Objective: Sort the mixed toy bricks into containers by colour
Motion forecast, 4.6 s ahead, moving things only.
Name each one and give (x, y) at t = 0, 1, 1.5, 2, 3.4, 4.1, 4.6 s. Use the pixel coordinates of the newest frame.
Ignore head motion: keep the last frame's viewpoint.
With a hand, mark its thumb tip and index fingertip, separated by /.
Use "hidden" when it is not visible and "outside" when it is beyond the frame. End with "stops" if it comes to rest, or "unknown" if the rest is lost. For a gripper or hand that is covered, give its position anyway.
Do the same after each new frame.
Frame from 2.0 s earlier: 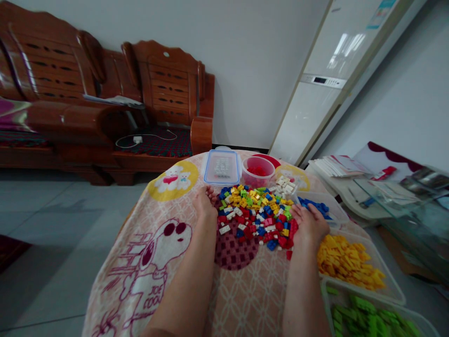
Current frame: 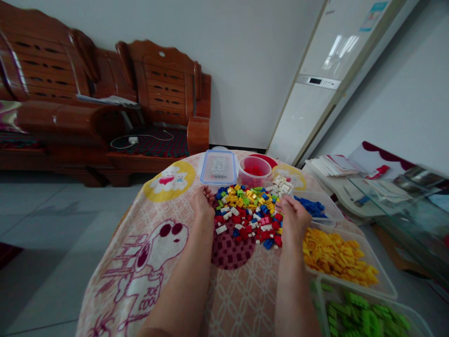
right hand: (284, 199)/(284, 196) (245, 219)/(244, 215) (272, 200)/(271, 201) (289, 202)/(289, 199) (282, 201)/(283, 201) (262, 201)/(258, 199) (236, 213)/(226, 211)

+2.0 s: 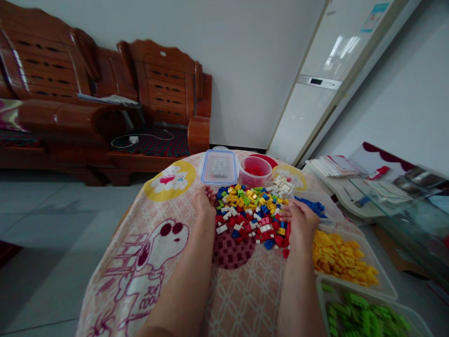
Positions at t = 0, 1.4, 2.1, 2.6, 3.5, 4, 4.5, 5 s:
small blue brick: hidden hidden hidden hidden hidden (244, 215) (257, 203) hidden
right hand: (289, 202)/(289, 199) (283, 201)/(284, 201) (262, 200)/(259, 199) (236, 213)/(227, 210) (244, 214)/(243, 217) (243, 216)/(242, 216) (254, 203)/(256, 205) (300, 203)/(307, 202)

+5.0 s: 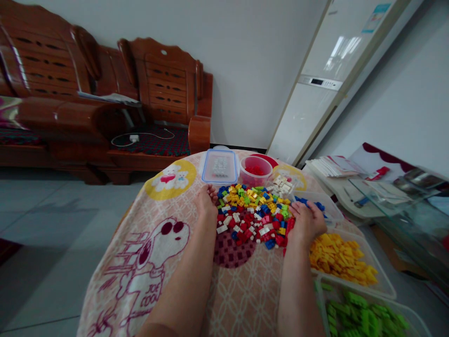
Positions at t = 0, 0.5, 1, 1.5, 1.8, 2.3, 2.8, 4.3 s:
right hand: (300, 202)/(307, 202) (231, 212)/(227, 215) (229, 215)/(226, 216) (230, 217)/(227, 219) (230, 216)/(227, 217) (232, 215)/(229, 215) (235, 214)/(233, 216) (245, 209)/(233, 204)

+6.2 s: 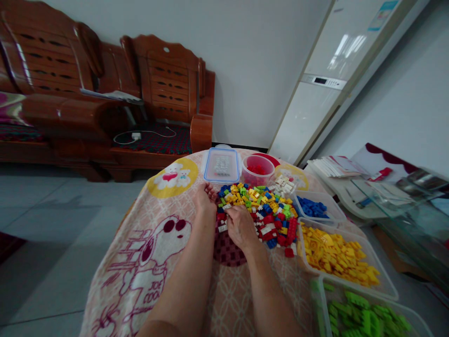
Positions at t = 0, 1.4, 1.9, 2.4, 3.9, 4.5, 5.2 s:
right hand: (229, 217)/(222, 214) (228, 220)/(223, 225) (280, 202)/(277, 196) (275, 201)/(274, 191) (224, 219)/(215, 221) (228, 214)/(218, 211) (223, 220)/(215, 217)

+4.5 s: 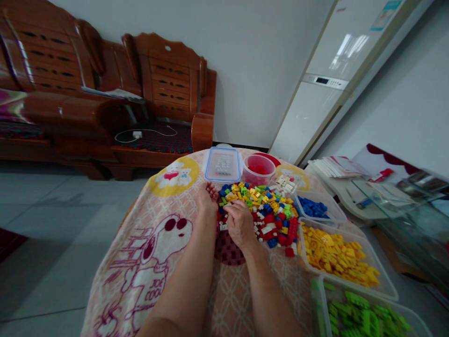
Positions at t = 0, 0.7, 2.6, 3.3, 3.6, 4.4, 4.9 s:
small blue brick: hidden hidden (233, 228) (308, 209) hidden hidden hidden
right hand: (229, 213)/(219, 210) (224, 219)/(215, 216) (235, 227)/(231, 227) (304, 209)/(307, 203) (298, 211)/(292, 216) (270, 210)/(264, 207) (279, 217)/(272, 220)

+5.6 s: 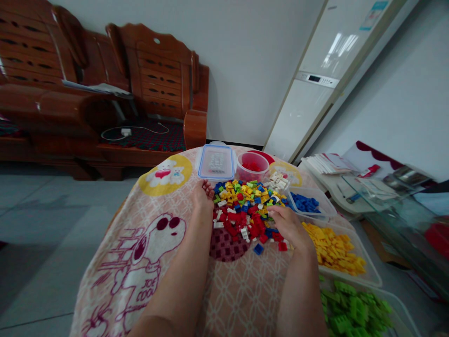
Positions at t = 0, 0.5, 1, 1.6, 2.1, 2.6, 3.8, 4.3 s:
small blue brick: hidden hidden hidden (274, 214) (273, 213) (293, 200) hidden hidden
small blue brick: hidden hidden hidden hidden hidden hidden (275, 209) (295, 209)
right hand: (273, 211)/(265, 209) (278, 217)/(273, 220) (281, 212)/(274, 214) (279, 216)/(274, 216) (272, 215)/(272, 214) (290, 204)/(293, 197) (274, 213)/(274, 214) (304, 204)/(312, 200)

